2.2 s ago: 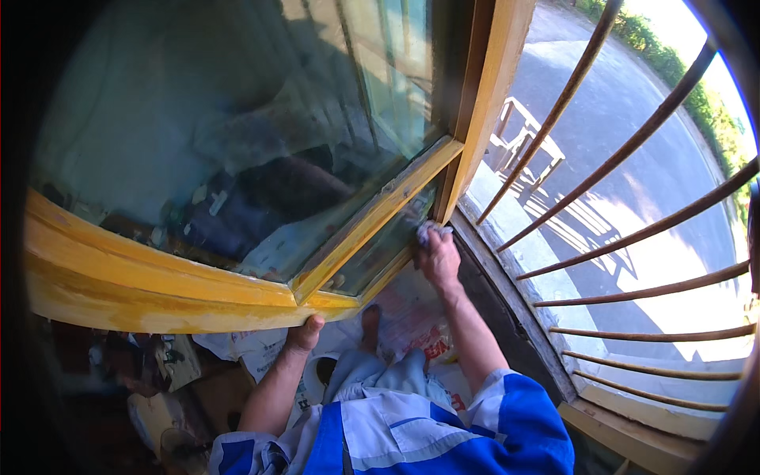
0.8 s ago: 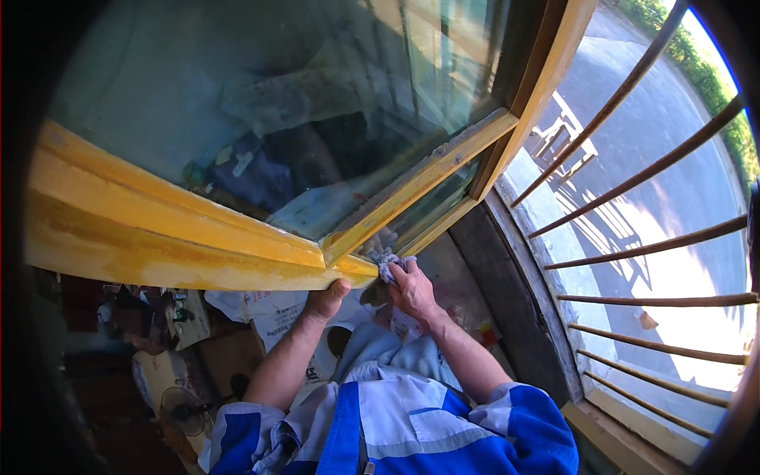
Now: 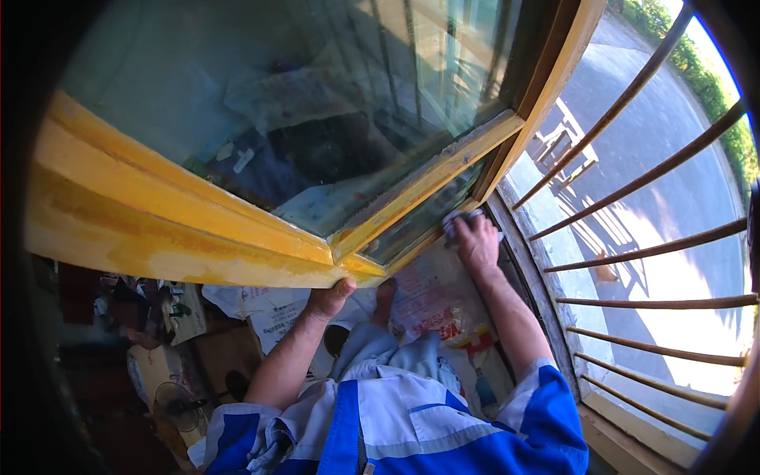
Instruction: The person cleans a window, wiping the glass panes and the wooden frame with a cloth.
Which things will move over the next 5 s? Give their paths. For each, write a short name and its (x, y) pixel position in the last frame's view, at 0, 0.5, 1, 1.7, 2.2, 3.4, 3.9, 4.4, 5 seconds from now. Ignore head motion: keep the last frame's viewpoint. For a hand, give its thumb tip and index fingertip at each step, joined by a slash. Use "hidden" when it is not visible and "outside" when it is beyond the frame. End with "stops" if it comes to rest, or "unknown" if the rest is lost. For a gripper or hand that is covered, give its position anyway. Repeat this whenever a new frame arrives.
grey-purple cleaning cloth: (460, 222) (447, 227) (395, 264) (471, 215) (495, 197) (479, 226) (466, 218) (488, 210) (484, 204)
left hand: (350, 286)/(349, 239) (347, 286)/(347, 246) (344, 281)/(342, 243) (336, 276)/(337, 234) (335, 278)/(336, 237) (349, 276)/(347, 236) stops
right hand: (458, 234)/(458, 220) (442, 244)/(446, 224) (402, 276)/(396, 262) (466, 223)/(477, 206) (483, 200)/(498, 191) (481, 223)/(495, 219) (477, 197)/(474, 201) (499, 199)/(502, 192) (497, 184)/(497, 182)

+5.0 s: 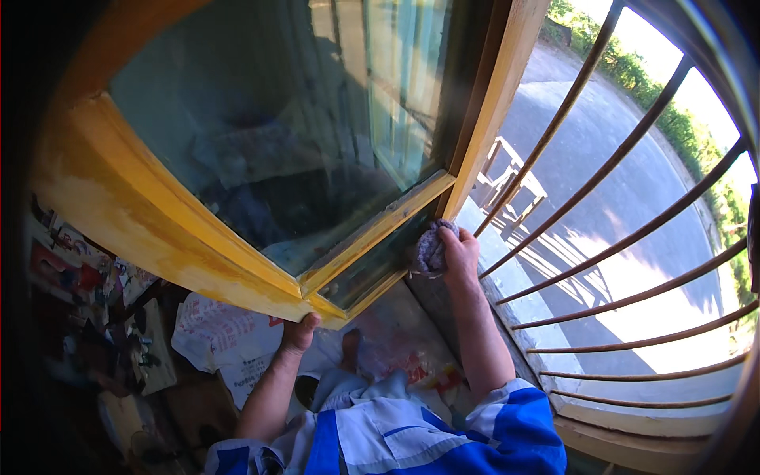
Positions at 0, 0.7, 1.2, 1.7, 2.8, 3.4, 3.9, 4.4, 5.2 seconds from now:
grey-purple cleaning cloth: (432, 247) (444, 241) (444, 239) (479, 177) (465, 172) (348, 271) (369, 276) (474, 190) (350, 285)
yellow wooden window sash with glass panes: (379, 230) (377, 226) (376, 226) (378, 236) (383, 240) (400, 222) (399, 223) (391, 231) (395, 225)
left hand: (316, 319)/(307, 285) (310, 317)/(307, 284) (314, 318)/(311, 284) (327, 323)/(317, 287) (334, 326)/(324, 291) (340, 319)/(329, 287) (338, 326)/(326, 288) (335, 330)/(325, 291) (338, 320)/(329, 293)
right hand: (442, 229)/(442, 227) (459, 228)/(454, 206) (455, 234)/(461, 210) (445, 195)/(450, 170) (452, 196)/(455, 173) (338, 315)/(328, 283) (377, 325)/(353, 308) (474, 205)/(475, 183) (349, 316)/(342, 292)

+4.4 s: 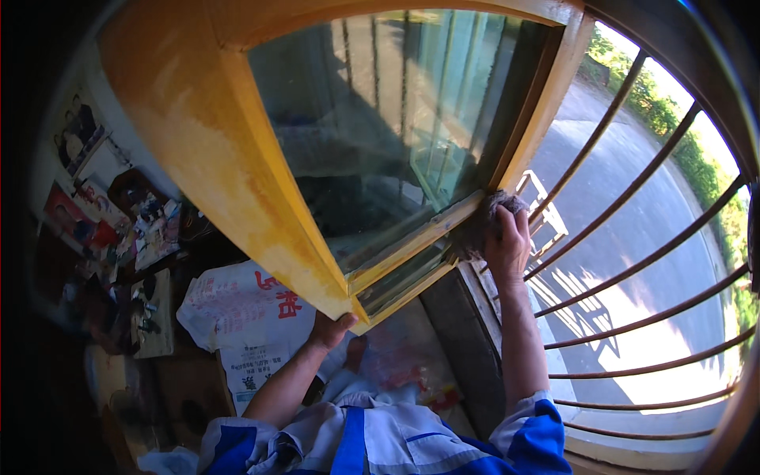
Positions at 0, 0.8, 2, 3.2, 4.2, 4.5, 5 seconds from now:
grey-purple cleaning cloth: (495, 214) (378, 277) (414, 236) (269, 76) (242, 91) (356, 275) (272, 175)
yellow wooden window sash with glass panes: (417, 241) (422, 237) (396, 246) (417, 231) (421, 218) (438, 219) (420, 224)
left hand: (352, 321)/(347, 286) (356, 313)/(352, 288) (346, 319)/(341, 291) (361, 307)/(359, 291) (377, 304)/(372, 288) (380, 304)/(375, 273) (373, 310)/(366, 284)
right hand: (494, 227)/(497, 208) (371, 305)/(371, 281) (414, 265)/(405, 241) (258, 181)/(240, 87) (255, 136)/(247, 58) (344, 304)/(344, 282) (290, 161)/(265, 87)

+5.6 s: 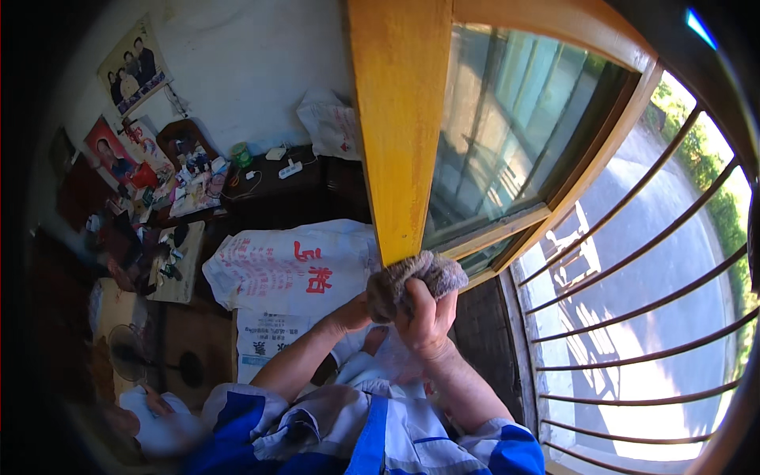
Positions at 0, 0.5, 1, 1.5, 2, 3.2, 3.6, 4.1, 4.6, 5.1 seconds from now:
grey-purple cleaning cloth: (412, 280) (400, 310) (412, 330) (402, 349) (429, 333) (524, 264) (492, 285) (474, 296) (463, 286) (461, 294)
yellow wooden window sash with glass panes: (489, 234) (472, 234) (466, 225) (466, 224) (466, 224) (441, 231) (437, 232) (437, 219) (449, 228) (448, 228)
left hand: (397, 307)/(405, 283) (376, 312)/(397, 292) (380, 292)/(385, 280) (389, 325)/(399, 330) (419, 321)/(423, 310) (335, 243)/(335, 209) (328, 237)/(335, 206) (333, 227)/(340, 203) (342, 238)/(344, 207) (346, 242)/(344, 209)
right hand: (406, 291)/(413, 277) (392, 319)/(397, 308) (407, 334)/(412, 326) (406, 369)/(414, 334) (447, 335)/(439, 322) (510, 262)/(538, 258) (482, 289)/(503, 283) (464, 294)/(480, 294) (455, 282)/(462, 285) (457, 295)/(476, 289)

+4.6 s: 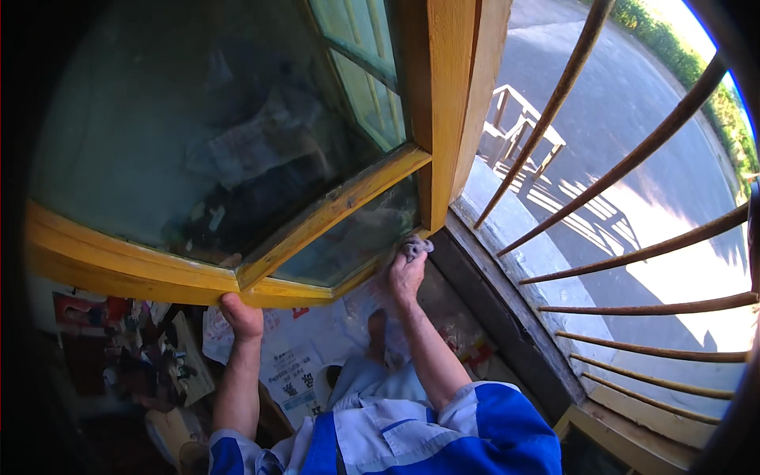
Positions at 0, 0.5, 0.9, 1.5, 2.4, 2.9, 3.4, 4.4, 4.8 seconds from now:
grey-purple cleaning cloth: (412, 249) (412, 262) (417, 238) (398, 247) (412, 246) (351, 293) (418, 235) (426, 236) (398, 263)
left hand: (219, 304)/(216, 260) (226, 305)/(220, 261) (230, 316)/(219, 272) (226, 312)/(217, 265) (231, 311)/(225, 268) (231, 313)/(220, 270) (232, 318)/(222, 276) (244, 329)/(230, 285) (242, 331)/(221, 287)
right hand: (399, 250)/(412, 247) (408, 266)/(427, 247) (403, 254)/(412, 234) (395, 267)/(396, 248) (399, 262)/(406, 245) (360, 303)/(355, 289) (412, 242)/(423, 229) (424, 237)/(433, 230) (390, 269)/(402, 264)

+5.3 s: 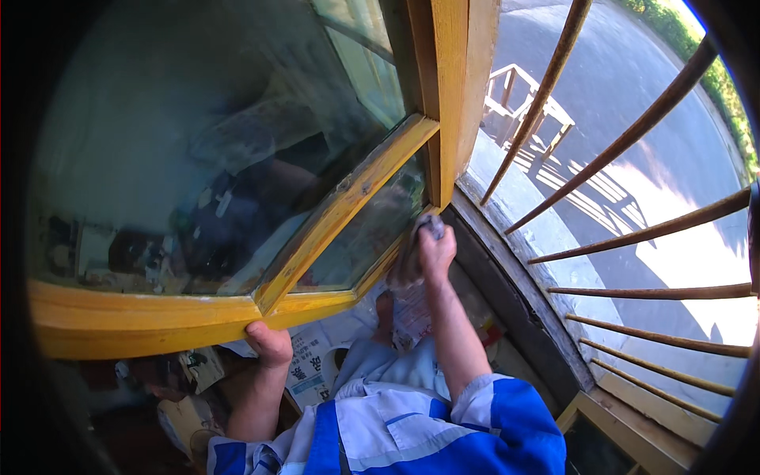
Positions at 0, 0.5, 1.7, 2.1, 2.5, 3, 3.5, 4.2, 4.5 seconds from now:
grey-purple cleaning cloth: (420, 236) (417, 247) (422, 234) (433, 220) (370, 288) (431, 214) (371, 288) (412, 309) (414, 324)
yellow wooden window sash with glass panes: (346, 204) hidden (355, 206) (358, 211) (352, 206) (354, 209) (354, 205) (347, 203) (360, 210)
right hand: (423, 228)/(433, 228) (416, 238)/(416, 236) (424, 224)/(436, 226) (423, 224)/(443, 226) (362, 291)/(386, 289) (432, 209)/(452, 208) (365, 288)/(388, 288) (418, 307)/(417, 288) (432, 317)/(422, 285)

